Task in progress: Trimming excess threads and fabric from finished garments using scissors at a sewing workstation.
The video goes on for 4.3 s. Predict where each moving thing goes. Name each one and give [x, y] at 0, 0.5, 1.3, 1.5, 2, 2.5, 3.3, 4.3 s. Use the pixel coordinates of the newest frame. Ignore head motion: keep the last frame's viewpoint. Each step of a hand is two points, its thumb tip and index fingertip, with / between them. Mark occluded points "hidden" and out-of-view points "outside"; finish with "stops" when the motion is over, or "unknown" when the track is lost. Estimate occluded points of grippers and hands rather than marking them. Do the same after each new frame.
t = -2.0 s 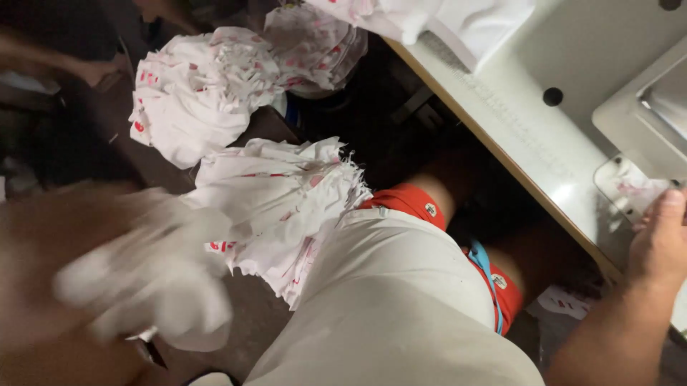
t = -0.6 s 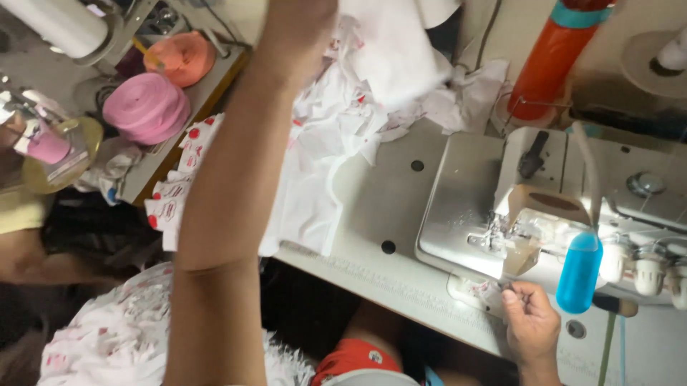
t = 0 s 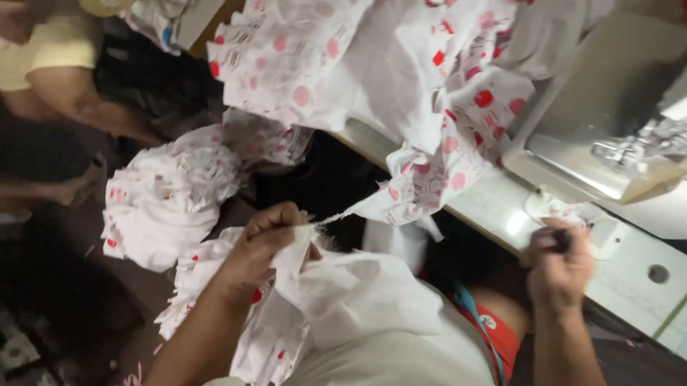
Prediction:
small dark thread snips: [560, 240] [344, 272] [352, 232] [354, 223] [359, 200] [382, 193] hidden [390, 154]
bunch of white garments with red print: [360, 263] [316, 270] [295, 212] [271, 209] [321, 199] [347, 198] [289, 227] [352, 178]
left hand: [299, 234]/[300, 241] [327, 285]/[323, 267] [292, 216]/[294, 225] [278, 210]/[283, 227] [339, 227]/[325, 199] [369, 181]/[368, 147] [303, 229]/[301, 232] [369, 193]/[370, 182]
right hand: [538, 250]/[541, 229] [342, 281]/[346, 291] [376, 198]/[376, 193] [371, 192]/[357, 203] [361, 202]/[359, 213] [383, 194]/[382, 200] [390, 213]/[384, 227] [397, 146]/[390, 168]

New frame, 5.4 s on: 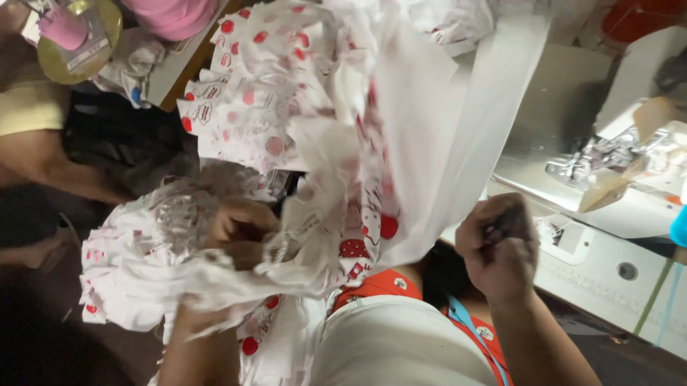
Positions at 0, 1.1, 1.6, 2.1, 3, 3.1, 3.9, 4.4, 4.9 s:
small dark thread snips: [494, 233] [458, 193] [464, 202] [470, 215] hidden hidden [334, 327] [382, 261] [462, 248]
bunch of white garments with red print: [322, 231] hidden outside [183, 352] stops
bunch of white garments with red print: hidden hidden hidden [338, 111] [411, 325] [363, 326] [341, 273] [344, 266] [353, 249]
right hand: [486, 243]/[483, 220] [462, 193]/[471, 195] [471, 196]/[482, 204] [475, 212]/[482, 214] [482, 223]/[488, 218] [465, 248]/[473, 237] [331, 342]/[344, 338] [383, 254]/[381, 267] [465, 244]/[442, 254]

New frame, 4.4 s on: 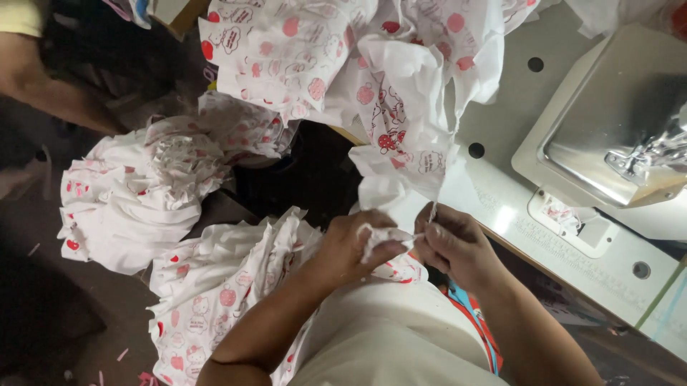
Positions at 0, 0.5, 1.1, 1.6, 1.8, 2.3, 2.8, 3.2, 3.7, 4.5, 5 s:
small dark thread snips: [422, 231] [518, 226] [473, 251] [433, 273] [462, 225] [423, 246] [383, 268] [505, 259] [351, 263] [399, 197] [391, 213]
bunch of white garments with red print: [386, 231] [411, 212] [383, 259] [396, 254] [413, 215] [330, 293] [353, 259] [357, 256] [312, 284] [372, 257] [378, 255]
left hand: [404, 240]/[395, 224] [407, 246]/[411, 224] [394, 304]/[392, 284] [396, 255]/[402, 235] [446, 200]/[451, 192] [304, 298]/[311, 285] [345, 259]/[350, 239] [353, 282]/[353, 252] [313, 337]/[307, 326] [376, 286]/[371, 262] [383, 281]/[375, 265]
right hand: [427, 223]/[418, 236] [522, 222]/[494, 230] [435, 275]/[429, 284] [436, 275]/[432, 277] [453, 254]/[449, 265] [424, 258]/[421, 273] [382, 279]/[382, 278] [500, 253]/[484, 254] [359, 262]/[373, 280] [410, 197]/[399, 217] [403, 210]/[399, 229]

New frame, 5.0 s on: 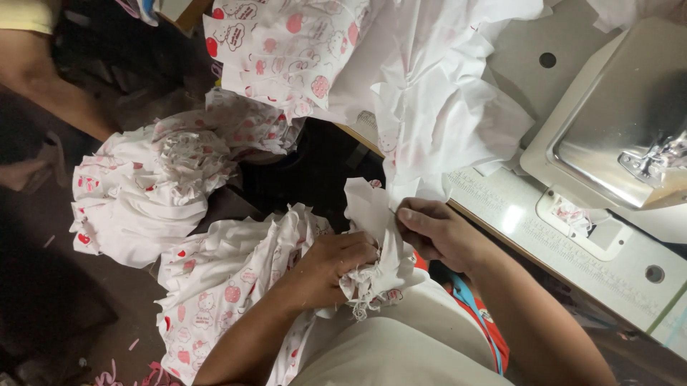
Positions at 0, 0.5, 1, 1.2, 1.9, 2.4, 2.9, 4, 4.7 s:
small dark thread snips: [395, 213] [399, 205] [399, 208] [425, 204] [400, 235] [413, 245] [405, 168] [520, 175] [521, 205]
bunch of white garments with red print: [381, 257] [382, 256] [386, 256] [388, 233] [366, 277] [377, 239] [383, 224] hidden [235, 298]
left hand: [385, 284]/[378, 268] [393, 296]/[380, 267] [395, 286]/[397, 266] [378, 230]/[387, 182] [358, 303]/[362, 293] [378, 226]/[402, 191] [386, 248]/[398, 237] unknown
right hand: [408, 211]/[403, 230] [404, 205]/[414, 220] [403, 203]/[405, 222] [424, 212]/[424, 221] [404, 234]/[418, 255] [410, 253]/[413, 251] [410, 157]/[410, 185] [518, 178]/[532, 187] [522, 209]/[529, 213]

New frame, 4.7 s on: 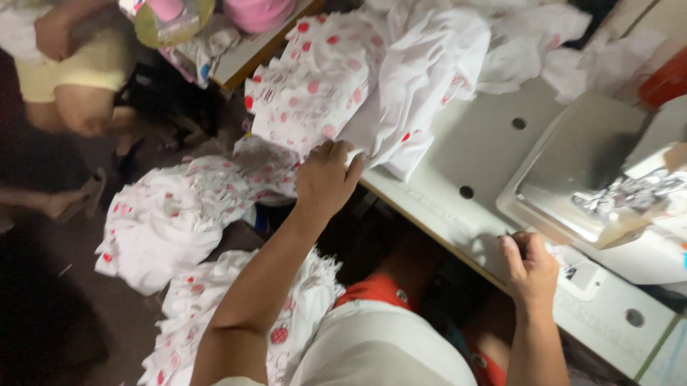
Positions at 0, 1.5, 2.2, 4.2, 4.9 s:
small dark thread snips: [507, 237] [362, 300] [384, 301] hidden hidden
bunch of white garments with red print: [424, 75] [359, 266] [366, 277] [361, 297] [401, 275]
left hand: [359, 156]/[347, 156] [348, 296]/[349, 264] [355, 285]/[376, 258] [340, 283]/[346, 286] [401, 262]/[410, 260]
right hand: [507, 240]/[514, 245] [362, 304]/[368, 310] [395, 302]/[391, 316] [431, 275]/[412, 276] [430, 276]/[428, 293]

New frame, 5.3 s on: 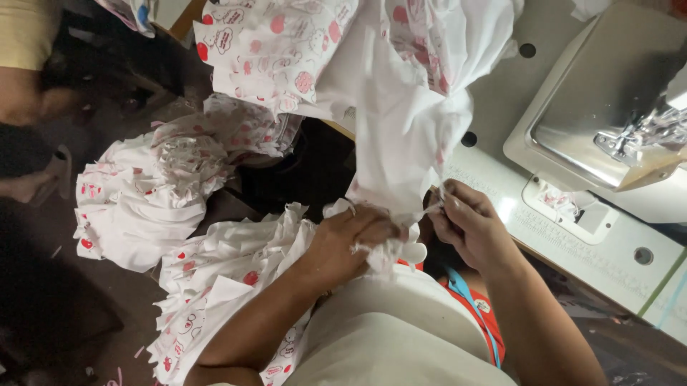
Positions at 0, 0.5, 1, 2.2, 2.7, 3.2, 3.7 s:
small dark thread snips: [441, 197] [525, 219] [373, 256] [405, 207] [467, 315] [488, 260] [501, 223]
bunch of white garments with red print: [389, 231] [406, 215] [339, 245] [382, 230] [424, 213] [222, 250] hidden
left hand: [389, 230]/[402, 225] [411, 255]/[388, 228] [336, 294]/[350, 287] [371, 254]/[379, 258] [406, 247]/[409, 219] [204, 261]/[176, 253] unknown
right hand: [442, 195]/[434, 212] [519, 223]/[505, 228] [382, 250]/[386, 278] [407, 206]/[404, 220] [453, 314]/[454, 316] [535, 241]/[537, 235] [503, 230]/[505, 233]

